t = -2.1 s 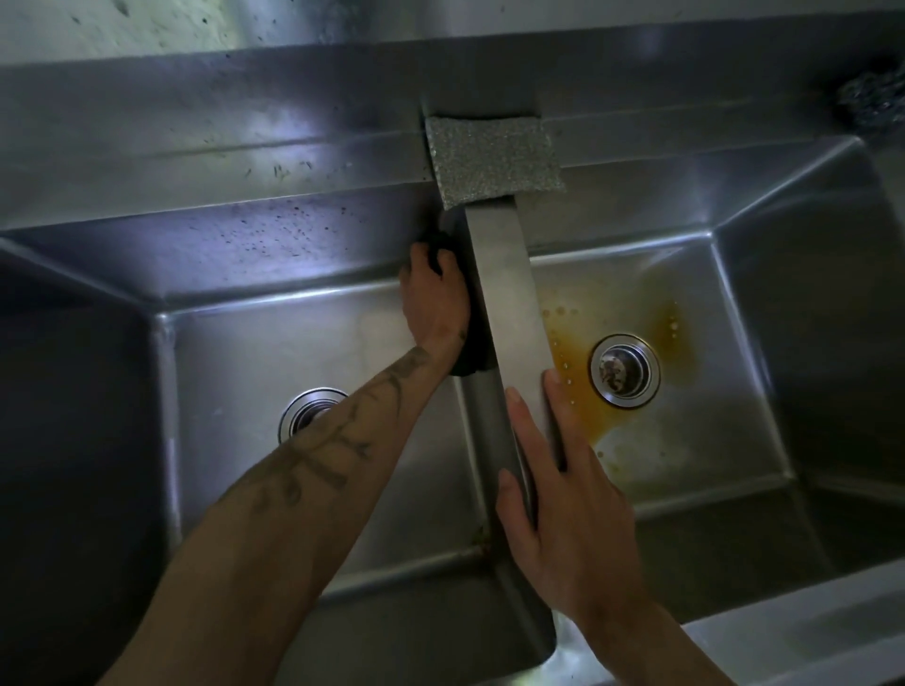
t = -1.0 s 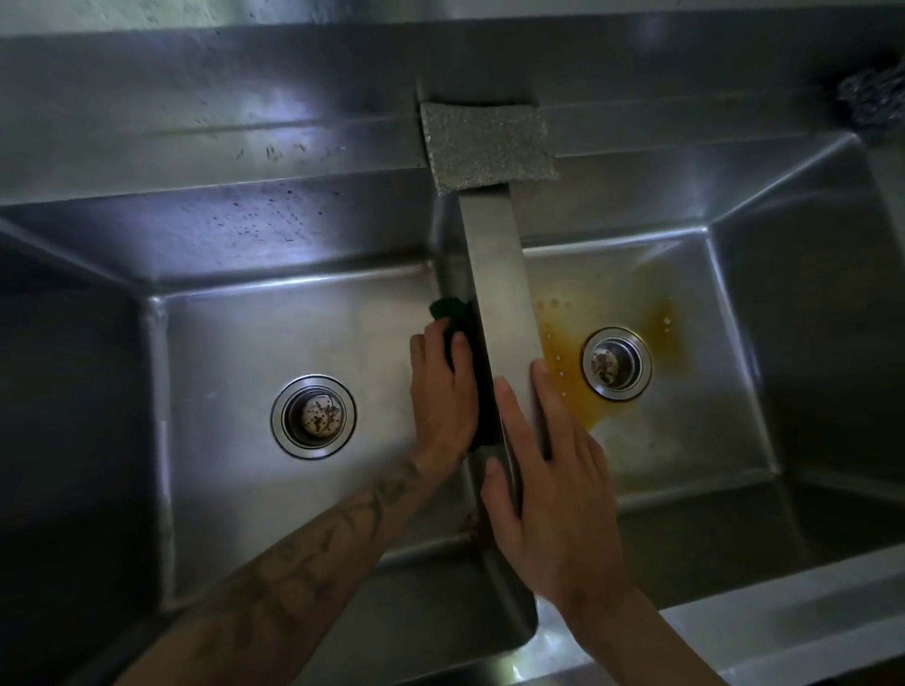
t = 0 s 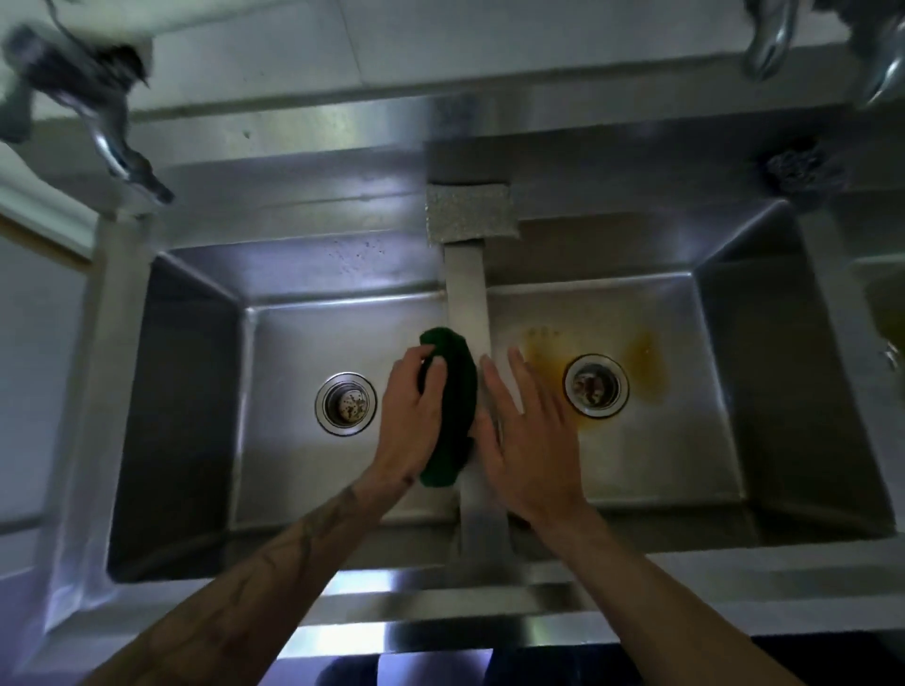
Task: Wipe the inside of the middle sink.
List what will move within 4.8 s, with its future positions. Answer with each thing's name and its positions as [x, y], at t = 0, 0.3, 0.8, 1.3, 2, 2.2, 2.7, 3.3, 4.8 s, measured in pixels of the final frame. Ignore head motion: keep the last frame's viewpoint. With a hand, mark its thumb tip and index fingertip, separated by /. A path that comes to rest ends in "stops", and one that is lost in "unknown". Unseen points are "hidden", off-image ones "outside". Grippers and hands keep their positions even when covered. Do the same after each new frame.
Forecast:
dark green cloth: [450, 406] [538, 359] [541, 308] [525, 331] [538, 336] [561, 324] [557, 327] [526, 346] [566, 437]
left hand: [436, 363]/[439, 357] [532, 310]/[524, 303] [505, 321]/[479, 286] stops
right hand: [480, 408]/[488, 360] [583, 365]/[578, 323] [585, 333]/[580, 298] [512, 334]/[505, 303] [507, 335]/[510, 309] [542, 320]/[543, 299] [536, 322]/[540, 300] [504, 349]/[502, 325] [556, 460]/[537, 431]

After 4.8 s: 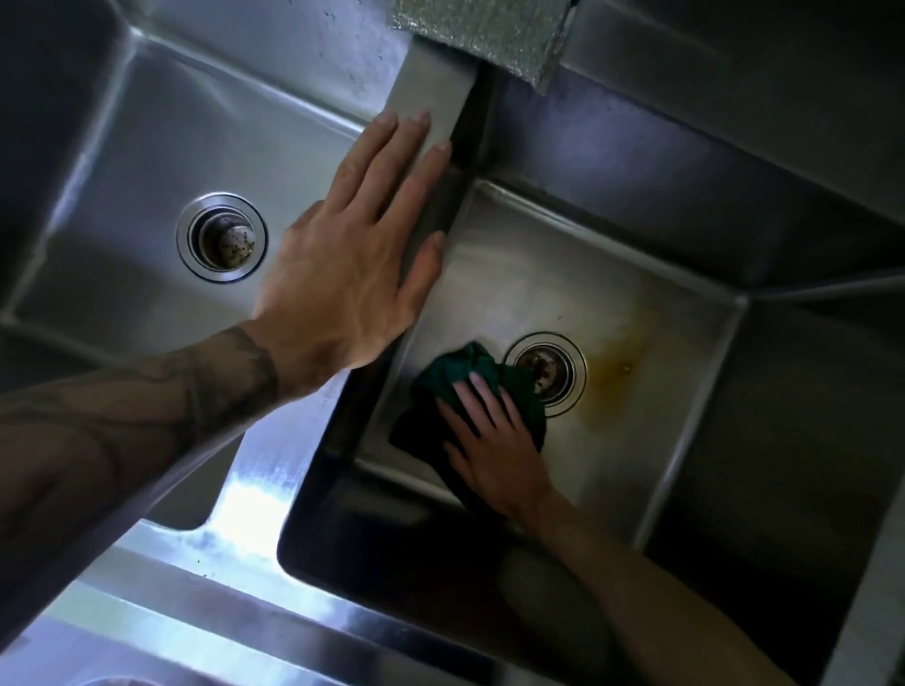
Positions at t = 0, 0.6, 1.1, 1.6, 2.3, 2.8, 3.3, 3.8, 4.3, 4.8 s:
dark green cloth: [474, 416] [471, 430] [457, 408] [483, 437] [496, 450] [524, 461] [567, 477] [606, 476] [626, 447] [644, 399]
left hand: [440, 229]/[432, 136] [438, 226]/[431, 134] [439, 228]/[427, 136] [409, 339]/[375, 241] stops
right hand: [449, 434]/[445, 391] [439, 453]/[435, 404] [412, 428]/[422, 378] [445, 456]/[451, 403] [467, 466]/[467, 416] [491, 476]/[493, 424] [534, 489]/[542, 438] [579, 477]/[604, 437] [601, 434]/[628, 397] [619, 382]/[654, 352]

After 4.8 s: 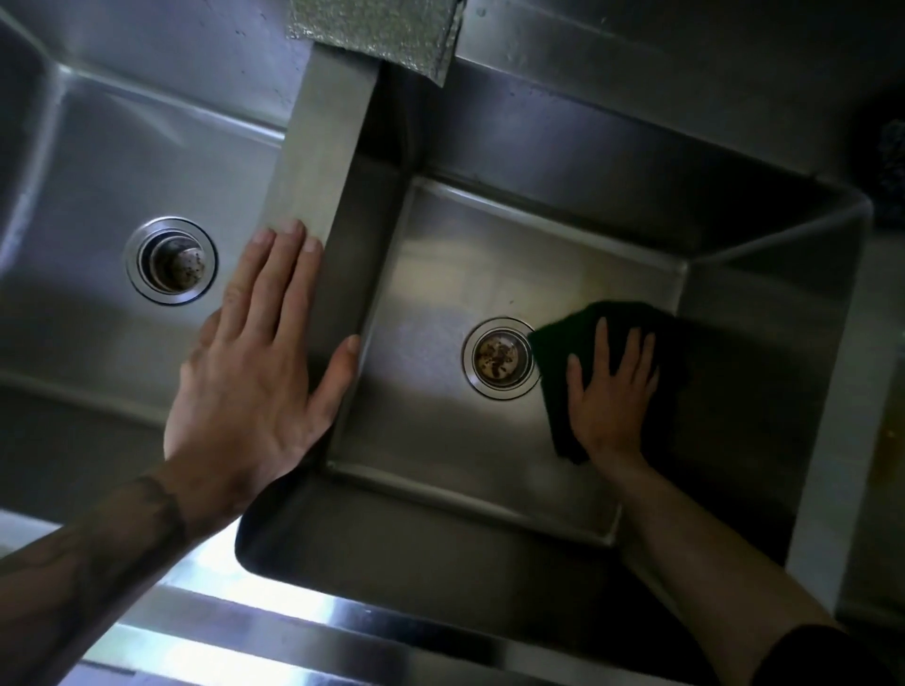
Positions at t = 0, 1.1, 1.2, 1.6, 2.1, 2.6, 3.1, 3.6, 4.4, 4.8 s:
dark green cloth: [600, 371] [577, 299] [593, 316] [553, 296] [550, 293] [543, 278] [440, 236] [397, 197] [378, 215] [367, 260]
left hand: [345, 332]/[294, 235] [346, 334]/[295, 236] [348, 335]/[296, 236] [344, 333]/[294, 237] [347, 332]/[297, 237] [347, 334]/[296, 239] [320, 316]/[301, 234] [319, 315]/[303, 238] [308, 305]/[301, 234] [311, 306]/[301, 236]
right hand: [576, 358]/[607, 325] [555, 283]/[598, 264] [571, 299]/[608, 273] [528, 280]/[559, 253] [529, 278]/[560, 249] [514, 252]/[566, 244] [427, 217]/[444, 207] [412, 165]/[425, 157] [389, 174]/[398, 155] [370, 221]/[370, 209]

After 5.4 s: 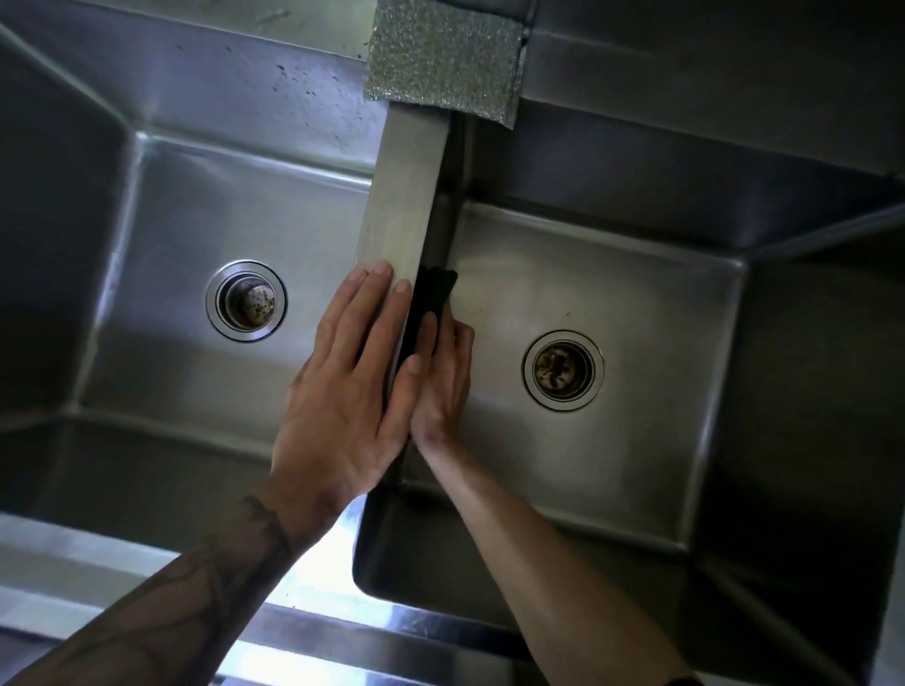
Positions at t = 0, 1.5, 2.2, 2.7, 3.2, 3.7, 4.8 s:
dark green cloth: [426, 339] [413, 445] [437, 505] [450, 521] [501, 553] [545, 565] [600, 548]
left hand: [405, 344]/[390, 279] [401, 345]/[391, 279] [408, 343]/[389, 276] [391, 493]/[349, 421] [421, 551]/[341, 494] [419, 552]/[342, 496] [555, 572]/[493, 522]
right hand: [434, 321]/[430, 301] [405, 434]/[413, 399] [424, 494]/[418, 473] [437, 508]/[426, 488] [487, 540]/[459, 523] [536, 548]/[510, 534] [580, 530]/[556, 516]

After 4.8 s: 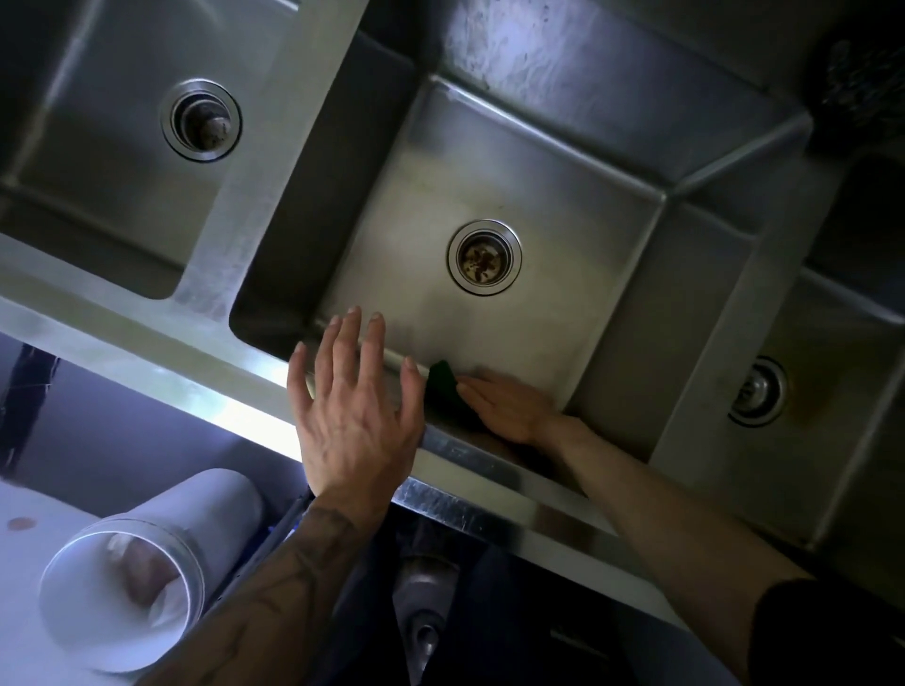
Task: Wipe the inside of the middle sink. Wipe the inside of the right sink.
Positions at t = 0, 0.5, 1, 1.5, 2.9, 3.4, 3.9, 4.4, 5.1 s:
dark green cloth: [474, 407] [490, 418] [496, 419] [499, 413] [557, 410] [587, 419] [620, 403] [663, 339] [610, 371]
left hand: [404, 357]/[367, 319] [403, 357]/[366, 319] [402, 360]/[364, 326] [407, 363]/[373, 333] [568, 413]/[561, 381] [595, 361]/[582, 381] [635, 340]/[629, 362] [688, 291]/[668, 305] [626, 325]/[617, 335]
right hand: [458, 384]/[446, 380] [482, 396]/[472, 396] [485, 399]/[478, 397] [488, 389]/[482, 391] [684, 384]/[729, 340] [691, 386]/[732, 339] [695, 387]/[730, 339] [692, 387]/[731, 340] [695, 386]/[737, 343]

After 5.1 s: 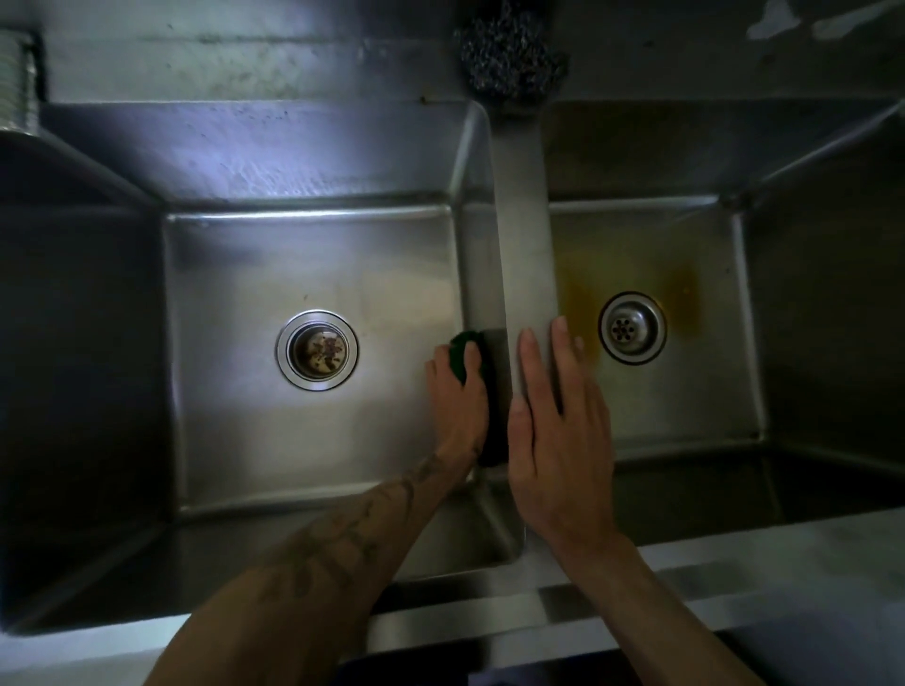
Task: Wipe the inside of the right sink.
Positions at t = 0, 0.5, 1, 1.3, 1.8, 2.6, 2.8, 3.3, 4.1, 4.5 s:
dark green cloth: [481, 396] [486, 334] [481, 276] [471, 284] [469, 265] [479, 303] [519, 320] [687, 232] [560, 266] [585, 265]
left hand: [467, 347]/[471, 356] [474, 272]/[477, 290] [465, 213]/[469, 225] [461, 226]/[456, 235] [455, 203]/[455, 216] [475, 226]/[481, 256] [500, 235]/[504, 273] [727, 171]/[660, 182] [577, 222]/[540, 159] [570, 221]/[538, 157]
right hand: [520, 398]/[537, 335] [522, 395]/[537, 333] [522, 394]/[537, 330] [521, 397]/[536, 332] [521, 394]/[538, 329] [518, 400]/[529, 333] [589, 393]/[581, 324] [730, 282]/[724, 214] [554, 261]/[544, 217] [567, 260]/[569, 223]

